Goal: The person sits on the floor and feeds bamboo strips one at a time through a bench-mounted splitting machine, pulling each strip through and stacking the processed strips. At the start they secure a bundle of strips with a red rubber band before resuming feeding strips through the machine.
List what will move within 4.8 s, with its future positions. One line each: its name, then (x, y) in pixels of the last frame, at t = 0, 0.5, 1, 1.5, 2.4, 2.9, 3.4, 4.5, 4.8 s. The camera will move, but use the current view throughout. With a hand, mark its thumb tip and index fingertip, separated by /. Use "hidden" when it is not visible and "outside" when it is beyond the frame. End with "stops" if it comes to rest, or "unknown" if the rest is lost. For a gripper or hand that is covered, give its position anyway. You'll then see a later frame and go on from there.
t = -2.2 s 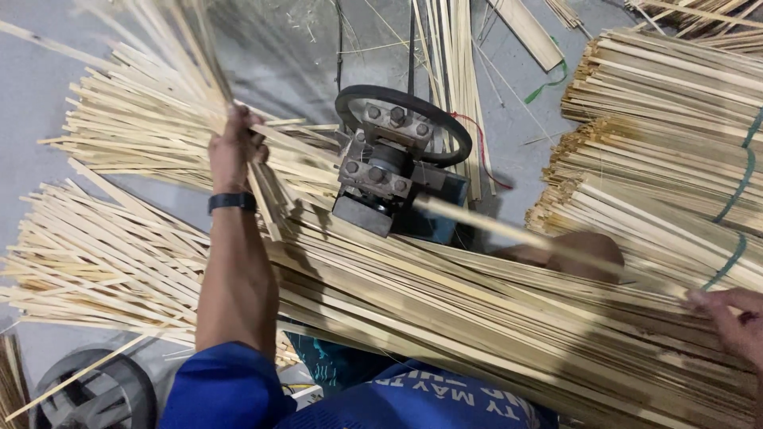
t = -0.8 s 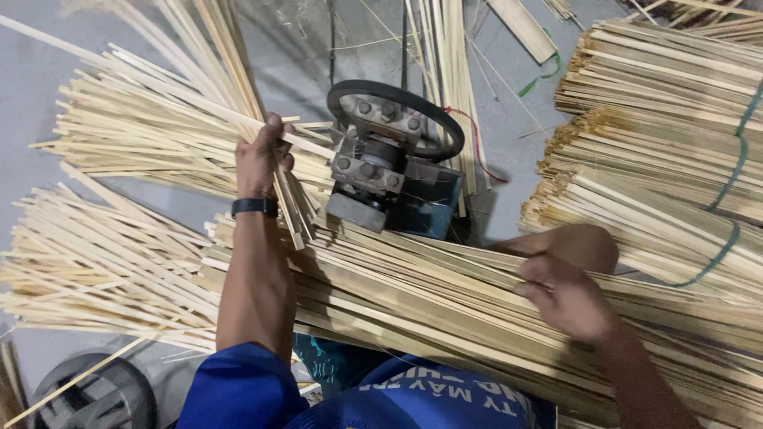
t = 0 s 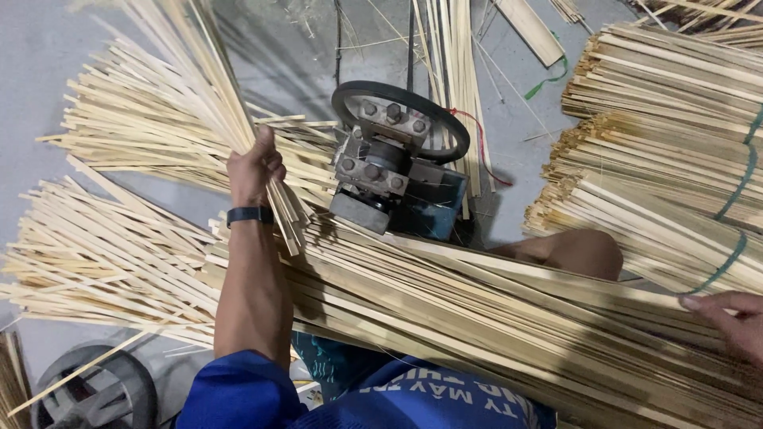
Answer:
bunch of split bamboo strips: (215, 95) (227, 95) (255, 96) (219, 85) (232, 91) (229, 90) (183, 92) (209, 80) (170, 80)
pale bamboo strip: (560, 276) (558, 242) (428, 197) (116, 65) hidden hidden hidden hidden hidden
pale bamboo strip: hidden hidden hidden (554, 277) (467, 210) (217, 106) hidden hidden hidden
pale bamboo strip: hidden hidden hidden hidden hidden (556, 277) (558, 243) (132, 69) hidden
pale bamboo strip: hidden hidden hidden hidden hidden hidden hidden (589, 250) (551, 240)
left hand: (261, 123)/(265, 141) (290, 136)/(275, 133) (297, 130)/(295, 129) (258, 115)/(263, 125) (293, 129)/(295, 131) (278, 117)/(287, 125) (223, 105)/(233, 119) (256, 110)/(265, 120) (214, 101)/(230, 116)
right hand: (688, 305)/(688, 310) (631, 277)/(633, 263) (497, 292)/(501, 284) (661, 293)/(650, 292) (490, 276)/(495, 264) (598, 295)/(593, 288) (590, 261)/(600, 258) (690, 291)/(682, 287) (569, 257)/(573, 237)

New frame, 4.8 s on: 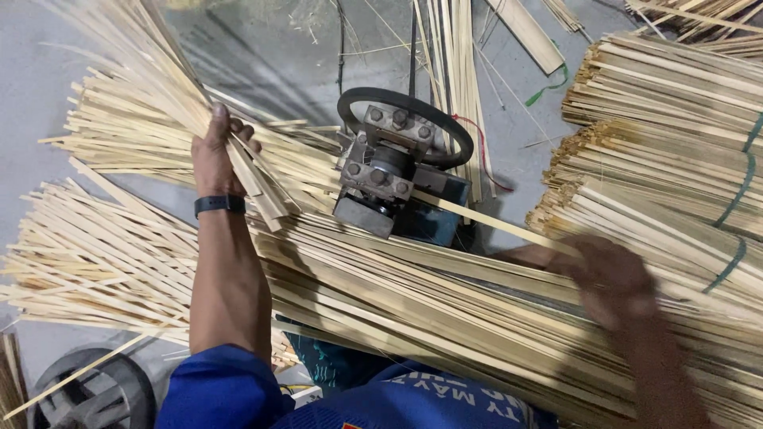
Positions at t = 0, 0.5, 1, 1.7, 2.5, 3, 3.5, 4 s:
bunch of split bamboo strips: (173, 83) (222, 95) (215, 100) (7, 280) hidden hidden hidden hidden
pale bamboo strip: (548, 243) (422, 197) (310, 147) hidden hidden hidden hidden hidden
pale bamboo strip: hidden hidden hidden hidden (583, 241) (497, 232) (429, 203) (202, 104)
left hand: (216, 104)/(232, 119) (287, 131)/(283, 130) (267, 125)/(276, 126) (140, 290)/(137, 306) (252, 150)/(249, 142) (291, 126)/(298, 124) (282, 126)/(296, 119) (273, 116)/(288, 112)
right hand: (566, 260)/(569, 241) (479, 271)/(481, 263) (478, 278)/(488, 266) (490, 272)/(493, 261) (685, 287)/(705, 282) (533, 267)/(546, 246) (486, 273)/(487, 270) (560, 292)/(553, 280)

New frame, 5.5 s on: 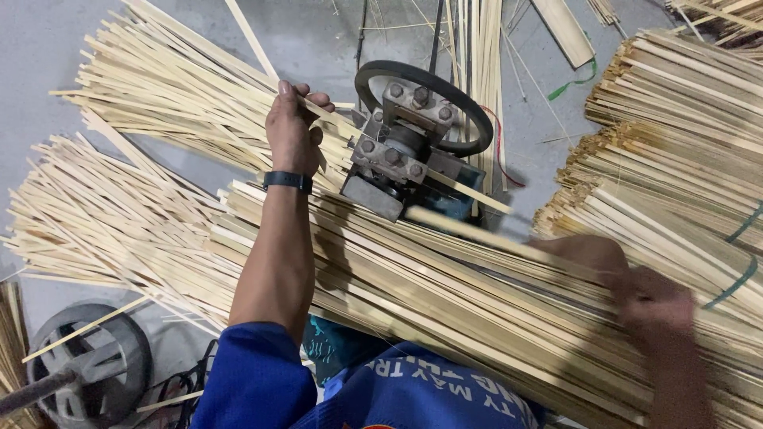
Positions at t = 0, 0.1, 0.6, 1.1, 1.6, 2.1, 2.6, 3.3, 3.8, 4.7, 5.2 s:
bunch of split bamboo strips: hidden hidden (218, 56) (271, 64) (250, 58) (221, 76) (236, 87) (268, 70) (265, 70) (264, 74) (269, 75)
pale bamboo strip: (572, 266) (585, 258) (527, 227) (461, 188) (224, 62) hidden hidden hidden hidden hidden hidden
pale bamboo strip: hidden hidden hidden hidden (575, 277) (587, 261) (587, 261) (465, 194) (283, 92) hidden hidden
pale bamboo strip: hidden hidden hidden hidden hidden hidden hidden hidden (551, 276) (507, 219) (277, 99)
left hand: (280, 81)/(304, 92) (281, 82)/(305, 91) (233, 81)/(265, 87) (302, 88)/(311, 105) (268, 71)/(285, 81) (227, 90)/(259, 94) (259, 94)/(276, 111) (303, 92)/(312, 105) (289, 81)/(303, 91) (293, 89)/(300, 106) (289, 86)/(300, 100)
right hand: (608, 281)/(607, 281) (638, 278)/(634, 280) (541, 239)/(541, 240) (499, 258)/(498, 255) (664, 306)/(658, 297) (692, 323)/(678, 307) (707, 312)/(697, 312) (497, 258)/(503, 240) (615, 297)/(617, 287) (513, 266)/(510, 260) (555, 287)/(552, 280)

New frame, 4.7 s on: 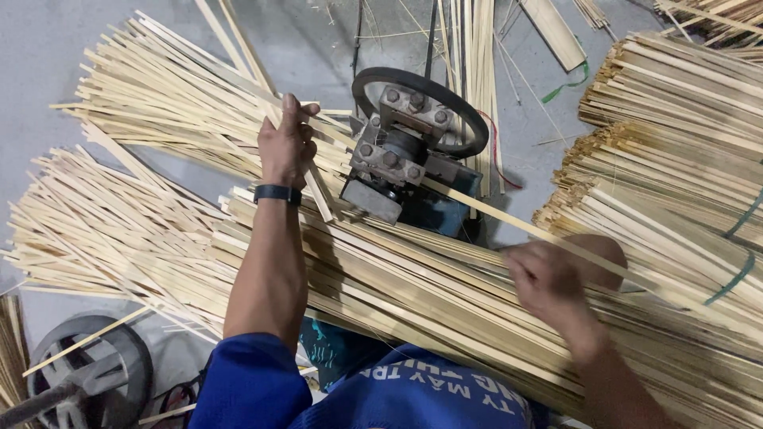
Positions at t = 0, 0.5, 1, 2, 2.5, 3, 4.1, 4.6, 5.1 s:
bunch of split bamboo strips: (260, 81) (264, 81) (212, 71) (268, 77) (217, 64) (217, 69) (202, 65) (241, 81) (262, 76)
pale bamboo strip: (501, 217) (272, 105) hidden hidden hidden hidden hidden hidden hidden
pale bamboo strip: hidden hidden (576, 288) (457, 190) hidden hidden hidden hidden hidden
pale bamboo strip: hidden hidden hidden hidden (589, 239) (501, 214) hidden hidden hidden
pale bamboo strip: hidden hidden hidden hidden hidden hidden (578, 278) (532, 228) (437, 186)
left hand: (288, 94)/(295, 111) (284, 91)/(295, 106) (223, 77)/(251, 89) (294, 93)/(303, 105) (241, 77)/(258, 86) (268, 100)/(280, 116) (224, 82)/(250, 93) (282, 99)/(284, 106) (292, 91)/(296, 107)
right hand: (509, 264)/(506, 259) (551, 284)/(548, 278) (699, 325)/(691, 326) (516, 268)/(516, 266) (666, 274)/(658, 270) (520, 245)/(532, 234) (697, 310)/(688, 301) (559, 264)/(559, 250) (513, 278)/(519, 272)

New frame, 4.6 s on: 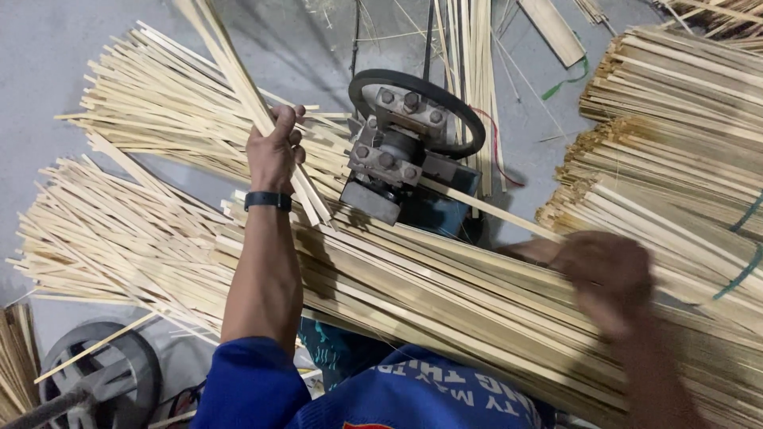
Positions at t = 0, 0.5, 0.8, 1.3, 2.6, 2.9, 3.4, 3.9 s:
bunch of split bamboo strips: (244, 89) (265, 83) (246, 82) (198, 88) (194, 86) (173, 112) (232, 110) (187, 99)
pale bamboo strip: (536, 229) (440, 189) (180, 71) hidden hidden hidden hidden hidden
pale bamboo strip: hidden hidden (553, 277) (603, 259) hidden hidden hidden hidden
pale bamboo strip: hidden hidden hidden hidden (587, 255) (581, 245) (533, 229) (514, 204)
left hand: (285, 106)/(287, 113) (294, 97)/(299, 113) (273, 97)/(281, 108) (223, 90)/(238, 107) (230, 97)/(231, 101) (224, 128)/(226, 126) (271, 133)/(265, 119) (235, 113)/(237, 108)
right hand: (565, 266)/(565, 251) (518, 280)/(524, 274) (645, 305)/(649, 297) (730, 310)/(723, 301) (660, 315)/(674, 303) (658, 276)/(669, 294) (562, 248)/(566, 233) (599, 262)/(617, 246)

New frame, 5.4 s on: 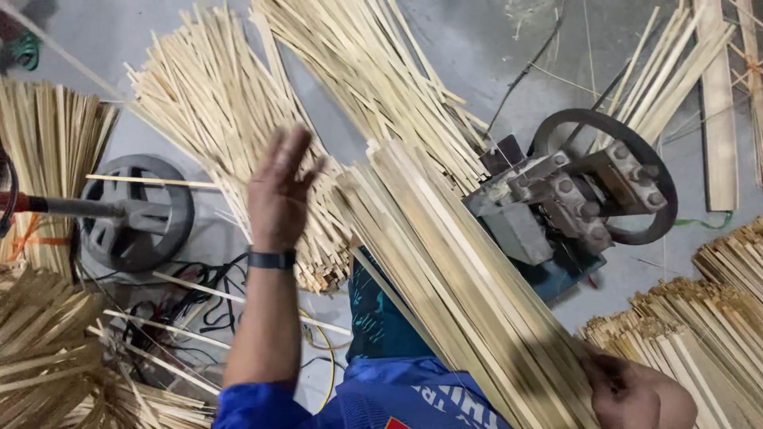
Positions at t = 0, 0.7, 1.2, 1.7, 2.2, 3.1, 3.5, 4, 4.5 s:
pale bamboo strip: hidden hidden (580, 322) (637, 376) (613, 325) (412, 26) (447, 66) (471, 71) (505, 79)
dark gray strip: hidden hidden hidden hidden hidden (648, 391) (670, 395) (635, 325) (575, 249)
left hand: (281, 150)/(277, 127) (410, 183)/(415, 146) (457, 176)/(472, 165) (463, 117)/(474, 132) (485, 108)/(494, 111) (434, 70)/(451, 65) (457, 104)/(466, 113) (490, 114)/(481, 123) (507, 125)/(512, 125)
right hand: (592, 368)/(595, 355) (604, 373)/(608, 357) outside outside (576, 348)/(578, 338) outside outside (623, 359)/(649, 349) (609, 367)/(608, 361)

